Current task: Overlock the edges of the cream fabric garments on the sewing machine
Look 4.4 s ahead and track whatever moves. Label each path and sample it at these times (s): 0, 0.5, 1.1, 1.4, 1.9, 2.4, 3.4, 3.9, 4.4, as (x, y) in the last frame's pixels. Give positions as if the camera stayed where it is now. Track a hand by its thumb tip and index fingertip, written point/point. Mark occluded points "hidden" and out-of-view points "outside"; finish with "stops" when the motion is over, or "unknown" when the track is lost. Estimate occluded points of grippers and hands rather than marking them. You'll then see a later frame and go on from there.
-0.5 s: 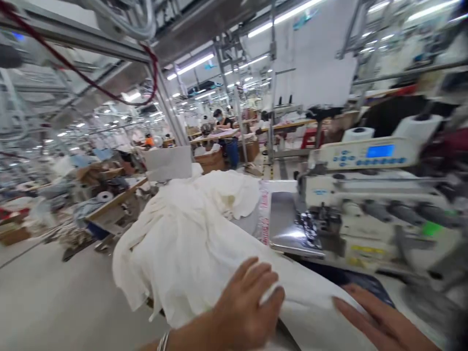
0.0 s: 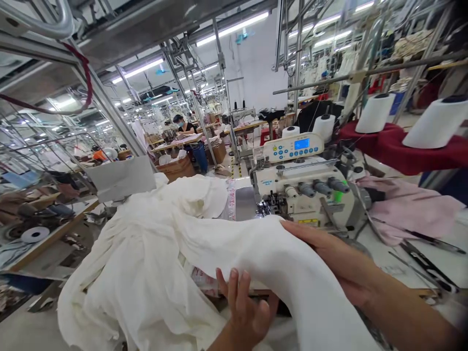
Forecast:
cream fabric garment: (271, 255) (263, 300) (269, 276) (257, 294) (242, 266) (238, 254) (249, 254) (249, 249) (246, 240)
left hand: (266, 289)/(272, 298) (257, 247)/(260, 258) (245, 209)/(235, 220) (243, 227)/(221, 246) (234, 218)/(223, 226) (257, 237)/(261, 224) (227, 250)/(228, 262) (229, 237)/(228, 252) (225, 219)/(224, 221)
right hand: (275, 224)/(259, 229) (265, 241)/(266, 249) (288, 237)/(301, 239) (287, 263)/(298, 251) (275, 225)/(278, 233) (275, 220)/(281, 221) (272, 256)/(272, 263) (272, 252)/(271, 257) (270, 240)/(271, 249)

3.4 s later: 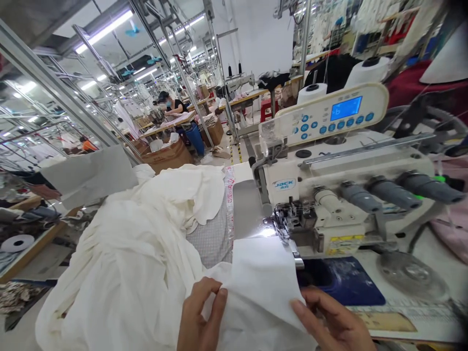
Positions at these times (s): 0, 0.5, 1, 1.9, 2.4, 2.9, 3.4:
cream fabric garment: (256, 292) (256, 287) (250, 274) (252, 274) (247, 270) (253, 264) (252, 260)
left hand: (223, 288)/(226, 302) (224, 270)/(224, 290) (219, 239)/(218, 238) (203, 269)/(207, 265) (203, 250)/(207, 246) (233, 261)/(220, 242) (216, 280)/(222, 274)
right hand: (292, 299)/(292, 306) (292, 290)/(290, 294) (289, 276)/(290, 288) (286, 283)/(288, 299) (289, 283)/(288, 289) (289, 276)/(297, 287) (287, 283)/(286, 291)

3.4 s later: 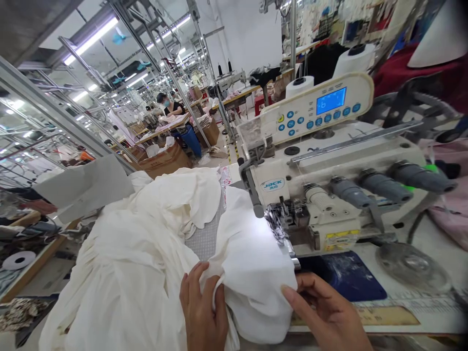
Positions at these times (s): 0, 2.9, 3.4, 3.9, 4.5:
cream fabric garment: (249, 263) (230, 238) (221, 266) outside outside
left hand: (215, 286)/(220, 279) (277, 262)/(273, 240) (265, 230)/(261, 223) (253, 192)/(253, 183) (202, 335)/(202, 275)

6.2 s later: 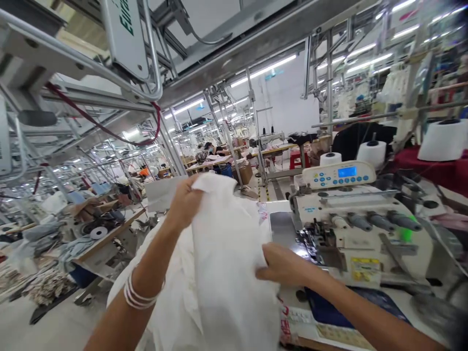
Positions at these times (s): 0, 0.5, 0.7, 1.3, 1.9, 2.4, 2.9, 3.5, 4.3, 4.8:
cream fabric garment: (230, 268) (282, 305) (299, 335) (322, 335) (300, 295) (292, 283) (277, 280) (300, 288) (289, 288) (291, 278)
right hand: (256, 265)/(261, 264) (297, 265)/(280, 272) (354, 337)/outside (331, 275)/(322, 277) (320, 253)/(326, 262) (317, 249)/(328, 257) (328, 268)/(323, 280) (322, 274)/(324, 291) (317, 286)/(317, 296) (324, 276)/(322, 266)

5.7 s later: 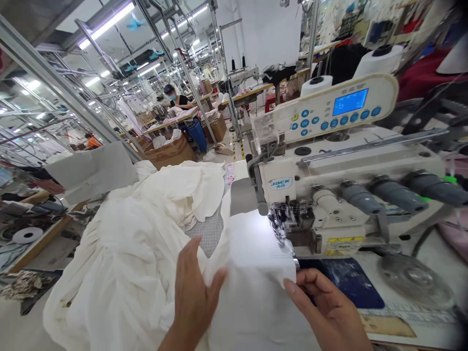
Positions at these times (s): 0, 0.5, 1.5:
cream fabric garment: (252, 288) (245, 295) (244, 282)
left hand: (224, 269)/(203, 242) (201, 292)/(206, 290) (214, 245)/(211, 264)
right hand: (288, 278)/(293, 287) (285, 288)/(291, 303) (283, 281)/(283, 292)

